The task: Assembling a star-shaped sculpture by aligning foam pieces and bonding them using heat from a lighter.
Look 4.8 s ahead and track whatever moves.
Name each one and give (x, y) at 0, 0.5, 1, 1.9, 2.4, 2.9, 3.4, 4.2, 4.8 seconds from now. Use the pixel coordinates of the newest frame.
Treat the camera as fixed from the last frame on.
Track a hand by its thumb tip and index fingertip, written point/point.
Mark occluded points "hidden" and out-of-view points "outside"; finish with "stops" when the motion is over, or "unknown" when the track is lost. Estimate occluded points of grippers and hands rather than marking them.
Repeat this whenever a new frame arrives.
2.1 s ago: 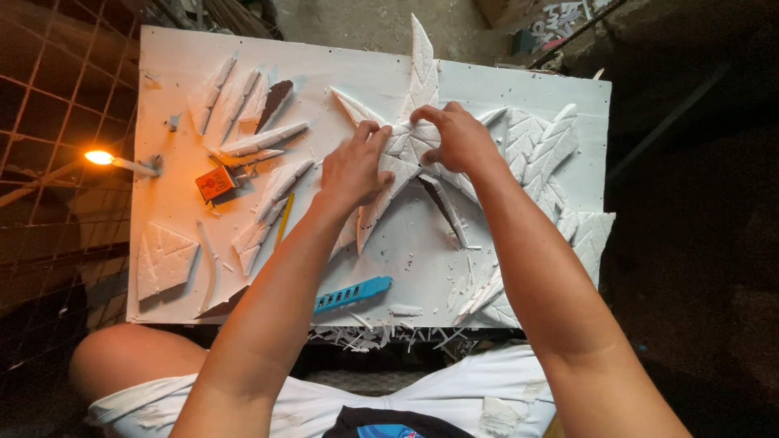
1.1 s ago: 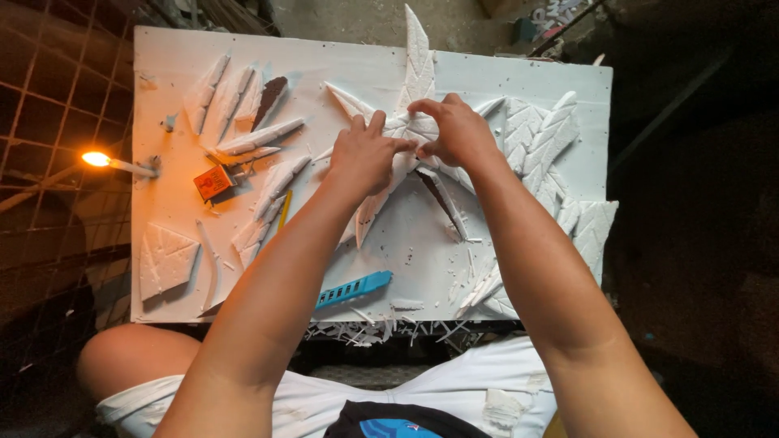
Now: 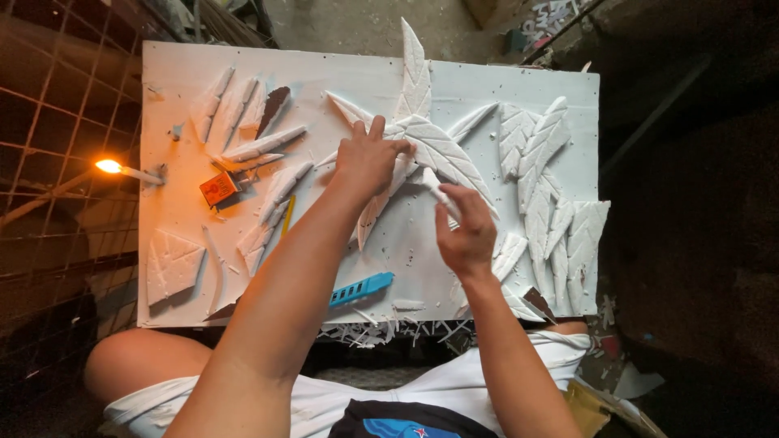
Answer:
slim curved foam piece with brown backing: (441, 195) (416, 198) (417, 200) (419, 209) (416, 202) (448, 236) stops
short triangular foam piece: (521, 305) (521, 305) (521, 305) (521, 305) (521, 305) (516, 304) (513, 303) (427, 188) (445, 188)
right hand: (441, 206)/(439, 188) (414, 207)/(414, 196) (414, 207)/(418, 186) (436, 189)/(442, 177) (413, 213)/(424, 187) (470, 230)/(480, 216) (509, 321)/(521, 289) (422, 202)/(430, 182) (404, 203)/(412, 181)

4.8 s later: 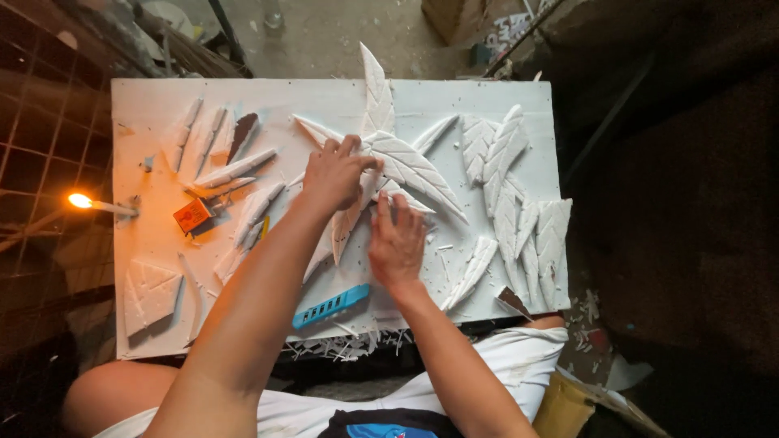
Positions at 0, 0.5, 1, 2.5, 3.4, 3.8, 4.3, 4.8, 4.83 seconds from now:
short triangular foam piece: (404, 198) (404, 195) (402, 196) (390, 197) (390, 202) (410, 211) (418, 245) stops
small narrow foam piece: (527, 226) (527, 226) (527, 226) (527, 226) (527, 226) (527, 226) (527, 226) (524, 219) (515, 216)
left hand: (358, 191)/(374, 170) (356, 185)/(385, 170) (361, 184)/(387, 183) (354, 179)/(385, 160) (357, 186)/(381, 170) stops
right hand: (374, 215)/(380, 193) (386, 228)/(377, 198) (376, 235)/(387, 226) (395, 213)/(397, 201) (402, 208)/(397, 196) (423, 216)/(417, 201) (448, 248)/(452, 237) (519, 230)/(531, 219) (505, 229)/(515, 218)

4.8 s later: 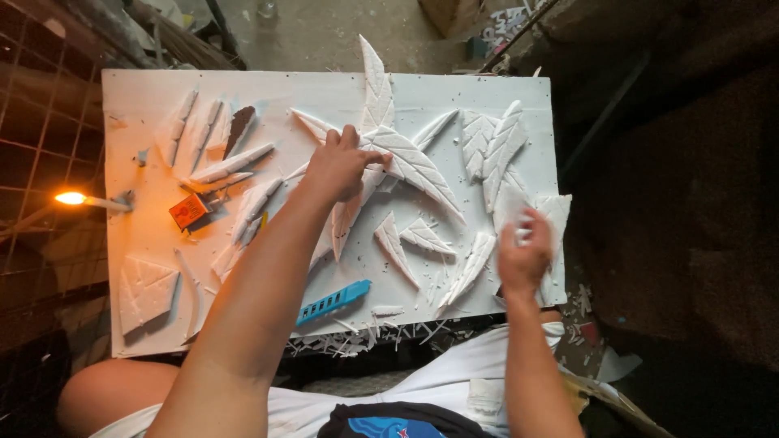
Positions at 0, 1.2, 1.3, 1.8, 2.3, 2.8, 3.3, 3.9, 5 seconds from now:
small narrow foam piece: (516, 212) (401, 194) (399, 193) (393, 195) (411, 191) (474, 202) stops
long narrow foam piece: (528, 260) (528, 260) (528, 260) (528, 260) (528, 260) (528, 260) (521, 244) (418, 205) (399, 206)
left hand: (355, 180)/(380, 163) (356, 179)/(382, 164) (356, 178)/(382, 164) (361, 181)/(386, 166) (369, 167)/(387, 169) (362, 175)/(385, 168) stops
right hand: (506, 225)/(516, 214) (404, 205)/(410, 192) (403, 205)/(410, 196) (396, 201)/(404, 196) (405, 207)/(419, 187) (538, 232)/(544, 225) (514, 250)/(534, 232) (413, 214)/(420, 190) (411, 189)/(397, 185)

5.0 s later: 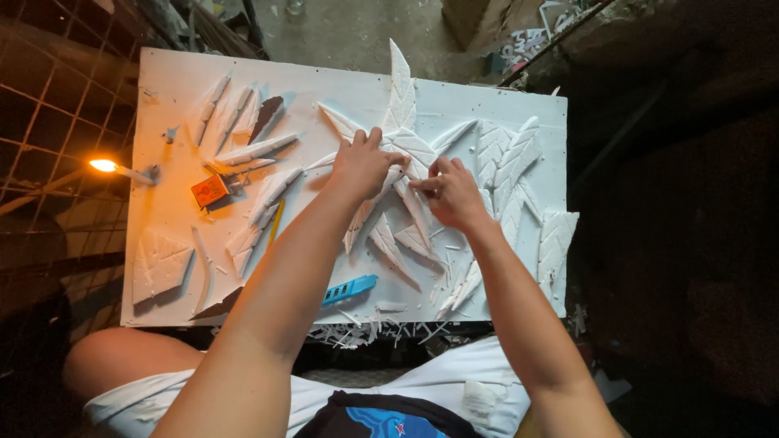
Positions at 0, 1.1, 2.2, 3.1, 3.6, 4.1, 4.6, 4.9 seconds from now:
broad leaf-shaped foam piece: (363, 213) (364, 200) (369, 188) (378, 186) (379, 186) (376, 192) (372, 198) (368, 199)
long curved grooved foam piece: (324, 162) (371, 146) (360, 147) (360, 147) (360, 147) (360, 147) (367, 144) (367, 144)
left hand: (376, 175)/(404, 166) (373, 183)/(373, 132) (364, 222)/(361, 198) (379, 189)/(384, 163) (383, 183)/(378, 152) (382, 184)/(370, 147) (382, 183)/(372, 152) (367, 170)/(372, 154)
right hand: (425, 191)/(412, 185) (405, 188)/(389, 141) (401, 187)/(390, 137) stops

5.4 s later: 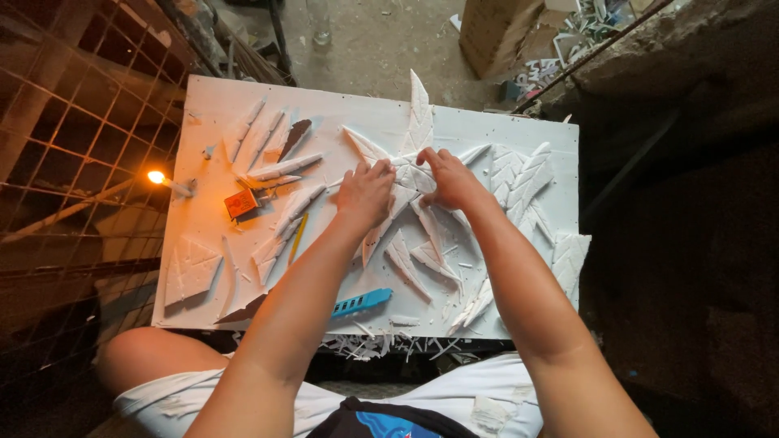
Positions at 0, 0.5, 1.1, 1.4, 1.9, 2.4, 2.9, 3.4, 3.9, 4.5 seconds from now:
translucent glue stick: (231, 274) (231, 274) (231, 274) (231, 274) (221, 258) (301, 248) (407, 233) (208, 168) (174, 173) (176, 173)
left hand: (391, 199)/(392, 175) (390, 195)/(393, 173) (376, 198)/(389, 186) (374, 192)/(387, 182) (378, 182)/(383, 182) (378, 182)/(382, 186) (381, 179)/(385, 181) (387, 178)/(389, 183) stops
right hand: (422, 206)/(419, 164) (415, 191)/(422, 164) (283, 313)/(295, 311) (287, 315)/(298, 311) (293, 315)/(302, 307) (337, 336)/(346, 322) (413, 246)/(410, 223) (228, 176)/(228, 176) (202, 173)/(206, 182) (198, 175)/(203, 180)

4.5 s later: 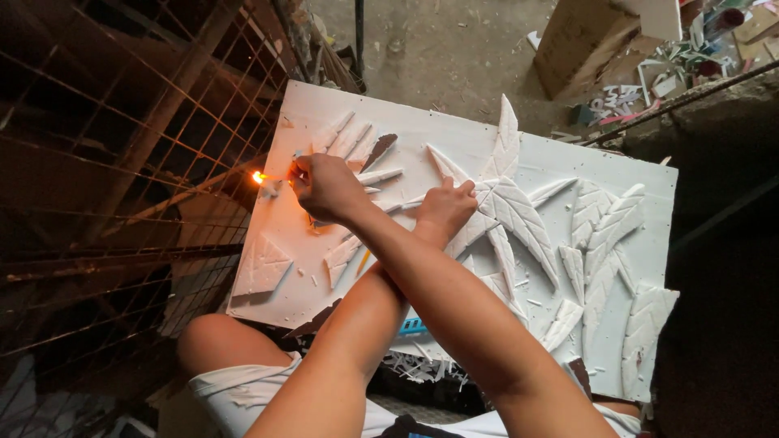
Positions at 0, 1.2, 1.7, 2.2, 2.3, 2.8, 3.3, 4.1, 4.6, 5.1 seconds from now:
translucent glue stick: (286, 180) (512, 196) (503, 197) hidden hidden hidden hidden (516, 191) (521, 200) (518, 202)
left hand: (468, 197)/(465, 203) (452, 198)/(464, 196) (445, 208)/(461, 192) (446, 209)/(460, 191) (446, 210)/(460, 192) (447, 207)/(461, 191) (447, 204)/(461, 193) (446, 207)/(463, 197) (453, 201)/(463, 200) (460, 204)/(467, 204)
right hand: (296, 179)/(298, 185) (512, 202)/(515, 202) (499, 202)/(500, 202) (503, 200)/(506, 198) (503, 203)/(504, 200) (506, 203)/(506, 194) (498, 198)/(494, 196) (519, 196)/(515, 203) (527, 196)/(521, 211) (521, 194)/(517, 206)

